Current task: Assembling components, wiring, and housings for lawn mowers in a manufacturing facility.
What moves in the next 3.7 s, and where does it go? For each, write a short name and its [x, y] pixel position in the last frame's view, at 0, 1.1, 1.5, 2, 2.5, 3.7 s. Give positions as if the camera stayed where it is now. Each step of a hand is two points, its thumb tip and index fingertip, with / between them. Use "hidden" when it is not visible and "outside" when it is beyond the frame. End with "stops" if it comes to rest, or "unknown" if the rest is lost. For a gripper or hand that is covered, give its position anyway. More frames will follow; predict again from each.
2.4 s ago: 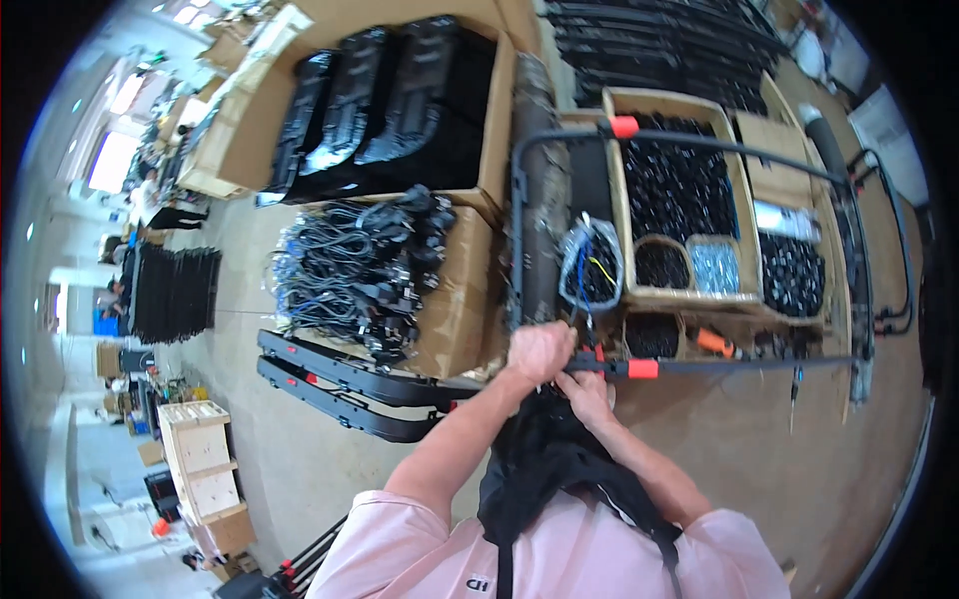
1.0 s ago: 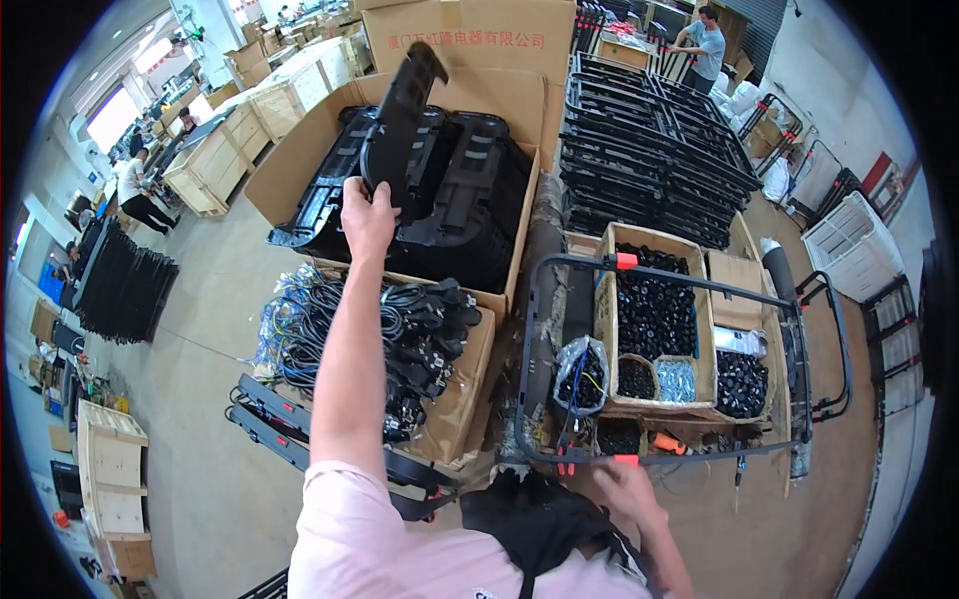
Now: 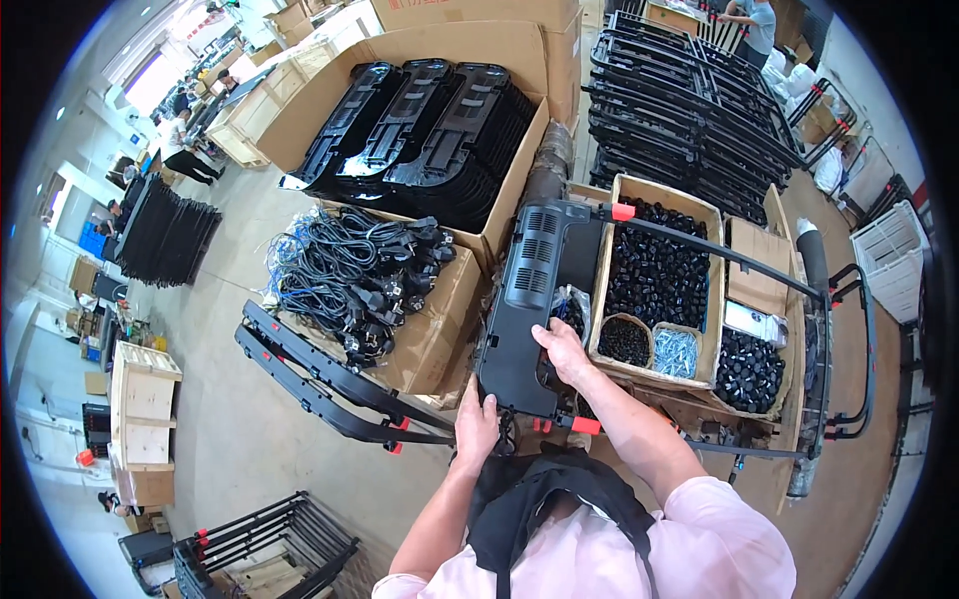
orange pneumatic screwdriver: [661, 419] [661, 419] [661, 419] [673, 415] [681, 435] [701, 424]
left hand: [490, 397]/[471, 375] [569, 458]/[570, 450] [610, 419]/[615, 396] [607, 409]/[605, 400] [604, 381]/[604, 393] [586, 424]/[593, 424]
right hand: [533, 328]/[530, 326] [651, 422]/[645, 430] [634, 447]/[626, 452] [657, 406]/[656, 412] [673, 436]/[673, 429] [679, 437]/[690, 400]

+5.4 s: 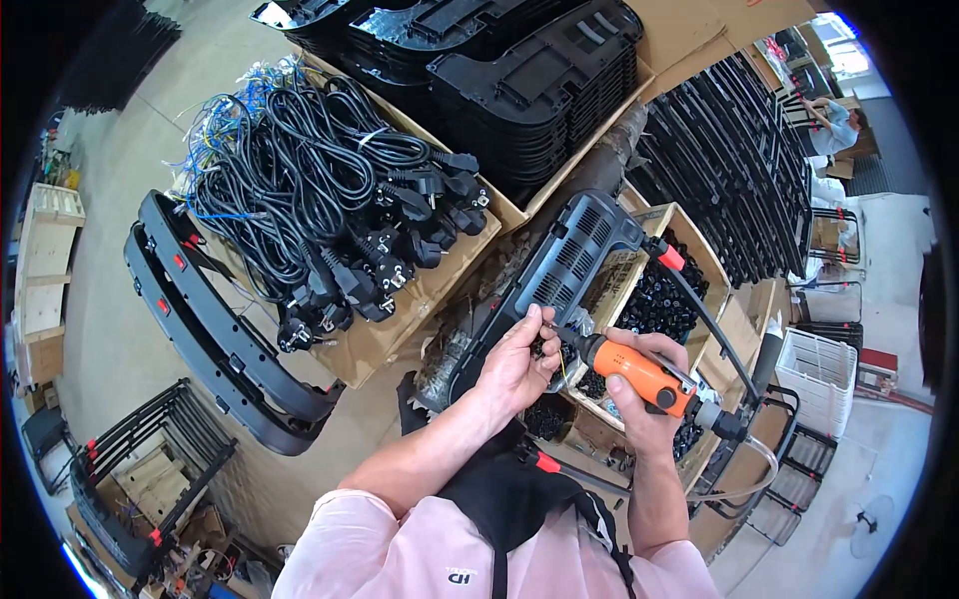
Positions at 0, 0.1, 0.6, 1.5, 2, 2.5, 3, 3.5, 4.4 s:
orange pneumatic screwdriver: [641, 374] [641, 372] [638, 352] [615, 320] [611, 318] [590, 308] [571, 307] [572, 297] [643, 496]
handful of small black screws: [541, 346] [541, 345] [529, 356] hidden hidden hidden hidden hidden [534, 487]
left hand: [531, 308]/[549, 314] [529, 304]/[548, 309] [519, 320]/[546, 327] [505, 323]/[501, 295] [508, 319]/[506, 292] [509, 320]/[506, 294] [498, 338]/[508, 351] [511, 376]/[527, 387] [541, 467]/[554, 457]
right hand: [609, 381]/[643, 340] [606, 377]/[642, 337] [604, 355]/[638, 314] [581, 324]/[606, 281] [576, 321]/[600, 280] [555, 312]/[577, 272] [542, 315]/[552, 282] [543, 306]/[553, 270] [622, 497]/[643, 464]

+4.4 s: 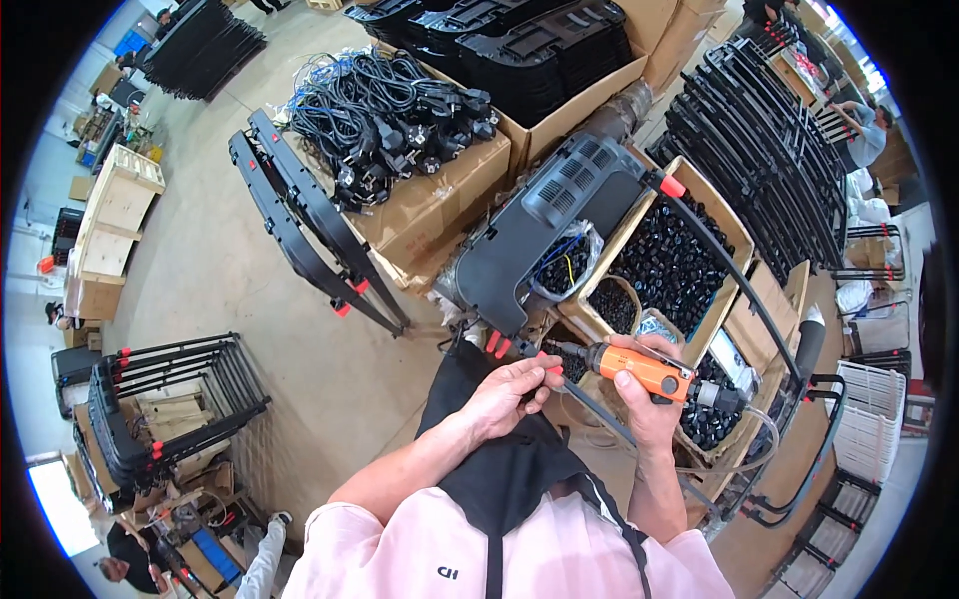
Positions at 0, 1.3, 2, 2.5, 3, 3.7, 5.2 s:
orange pneumatic screwdriver: [644, 373] [582, 390] [581, 380] [567, 373] [543, 363] [561, 361] [507, 330]
handful of small black screws: [533, 394] [510, 375] hidden hidden hidden hidden hidden
left hand: [541, 366]/[557, 363] [517, 338]/[531, 348] [470, 292]/[456, 268] [477, 302]/[455, 274] [462, 294]/[468, 305] [487, 328]/[496, 334] [482, 332]/[496, 340]
right hand: [620, 375]/[643, 338] [555, 392]/[585, 355] [551, 378]/[579, 345] [536, 371]/[556, 338] [518, 364]/[528, 336] [529, 363]/[550, 328] [482, 332]/[493, 300]

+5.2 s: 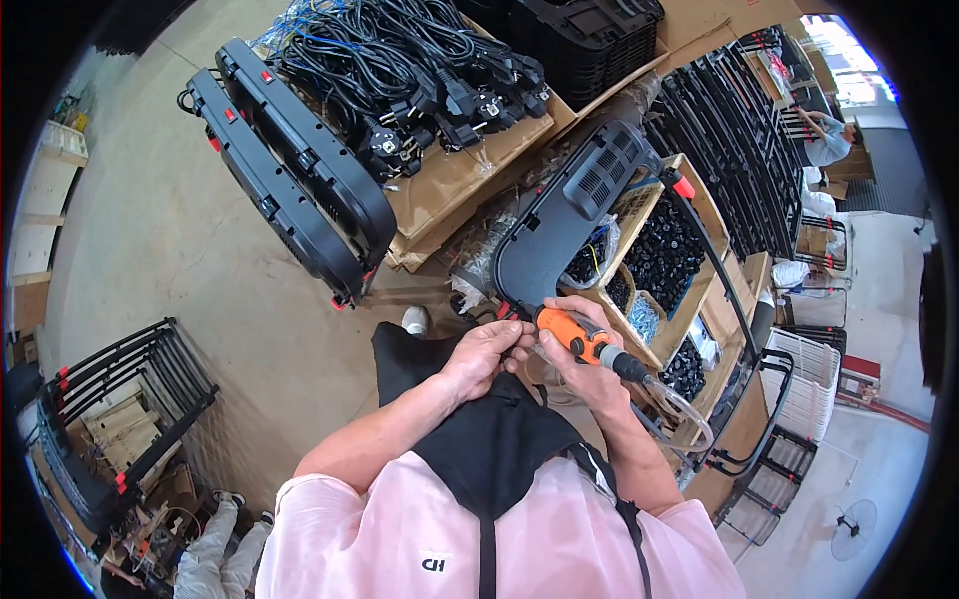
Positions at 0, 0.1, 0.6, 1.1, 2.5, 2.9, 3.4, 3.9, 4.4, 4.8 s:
orange pneumatic screwdriver: [575, 335] [571, 338] [575, 331] [608, 323] [572, 255] [572, 257] [625, 262] [735, 260] [731, 182] [712, 169]
handful of small black screws: hidden hidden hidden [506, 325] hidden hidden [513, 277] [635, 251] [650, 255] [637, 252]
left hand: [516, 324]/[530, 332] [517, 327]/[530, 334] [510, 320]/[521, 324] [509, 288]/[521, 301] [520, 274]/[528, 284] [507, 273]/[516, 289] [517, 237]/[531, 249] [638, 215]/[648, 227] [655, 230]/[663, 243] [642, 231]/[647, 238]
right hand: [546, 336]/[560, 303] [545, 336]/[556, 305] [544, 332]/[554, 303] [574, 326]/[594, 287] [542, 258]/[553, 232] [542, 258]/[552, 232] [593, 265]/[613, 226] [715, 256]/[728, 229] [719, 176]/[726, 164] [697, 167]/[703, 152]

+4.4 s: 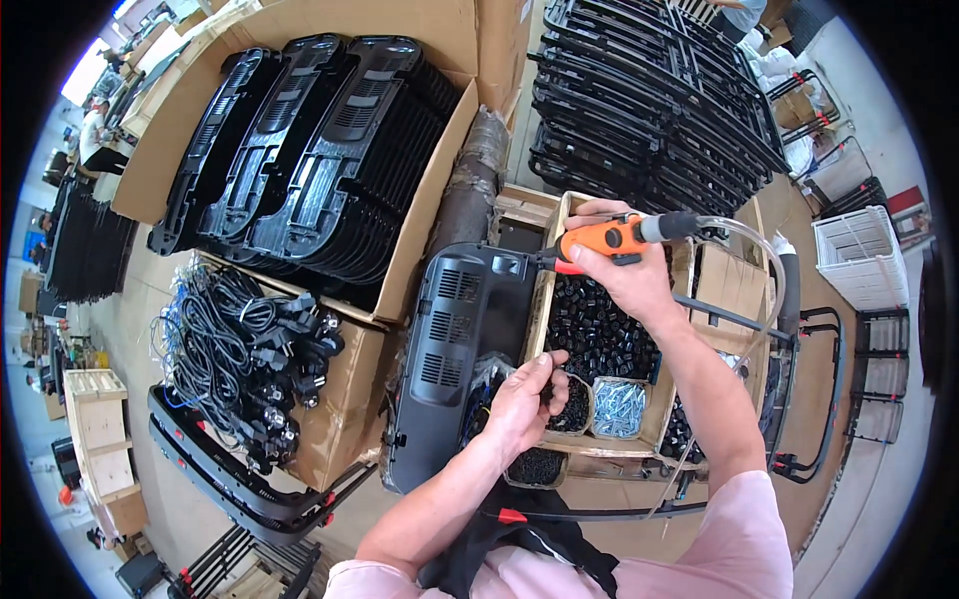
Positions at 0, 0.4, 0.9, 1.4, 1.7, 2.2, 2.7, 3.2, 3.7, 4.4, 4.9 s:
orange pneumatic screwdriver: [604, 240] [578, 230] [569, 231] [576, 244] [575, 244] [542, 209] [512, 215] [514, 212] [506, 289] [482, 255] [458, 246]
handful of small black screws: [547, 391] [541, 382] [530, 347] [517, 303] [515, 295] [526, 314] [521, 349] [508, 368] [466, 336] [481, 340] [492, 395]
left hand: [544, 357]/[564, 360] [538, 354]/[553, 353] [524, 316]/[540, 314] [502, 271]/[518, 272] [495, 262]/[509, 263] [513, 285]/[533, 280] [513, 315]/[530, 321] [502, 333]/[514, 331] [443, 307]/[460, 307] [459, 314]/[482, 305] [481, 364]/[505, 365]
right hand: [576, 252]/[587, 213] [550, 247]/[554, 210] [542, 251]/[542, 226] [541, 262]/[546, 217] [540, 262]/[544, 215] [507, 228]/[516, 187] [485, 238]/[486, 212] [484, 235]/[486, 209] [465, 319]/[466, 263] [442, 282]/[447, 232] [424, 271]/[427, 245]

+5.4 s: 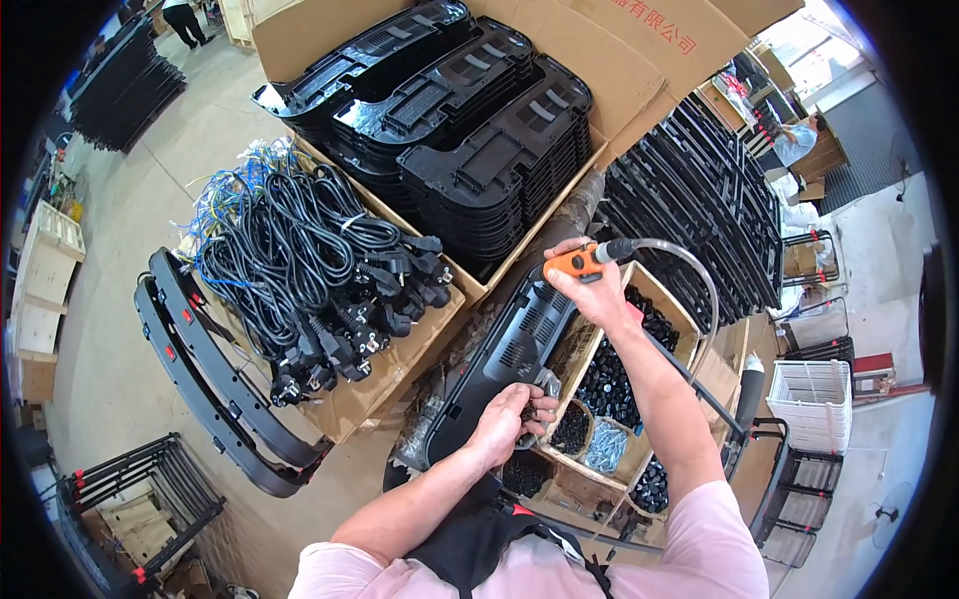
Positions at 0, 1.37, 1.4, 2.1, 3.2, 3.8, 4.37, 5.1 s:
orange pneumatic screwdriver: [577, 262] [698, 504] [698, 503] [680, 505] [642, 408] stops
small black plastic knob: hidden hidden hidden hidden [572, 442] [562, 452] [559, 458] [530, 456]
silver bolt: hidden hidden hidden hidden hidden [598, 447] [577, 465] [543, 456]
left hand: [524, 386]/[541, 394] [545, 477]/[539, 476] [543, 478]/[537, 473] [573, 377]/[577, 358] [573, 432]/[583, 430] [569, 456]/[567, 446] [563, 465]/[563, 457] [526, 443]/[536, 452]
right hand: [552, 273]/[558, 253] [690, 502]/[703, 483] [690, 501]/[704, 482] [671, 501]/[680, 485] [582, 449]/[586, 438] [606, 452]/[608, 449] [590, 471]/[588, 462] [548, 463]/[548, 450]

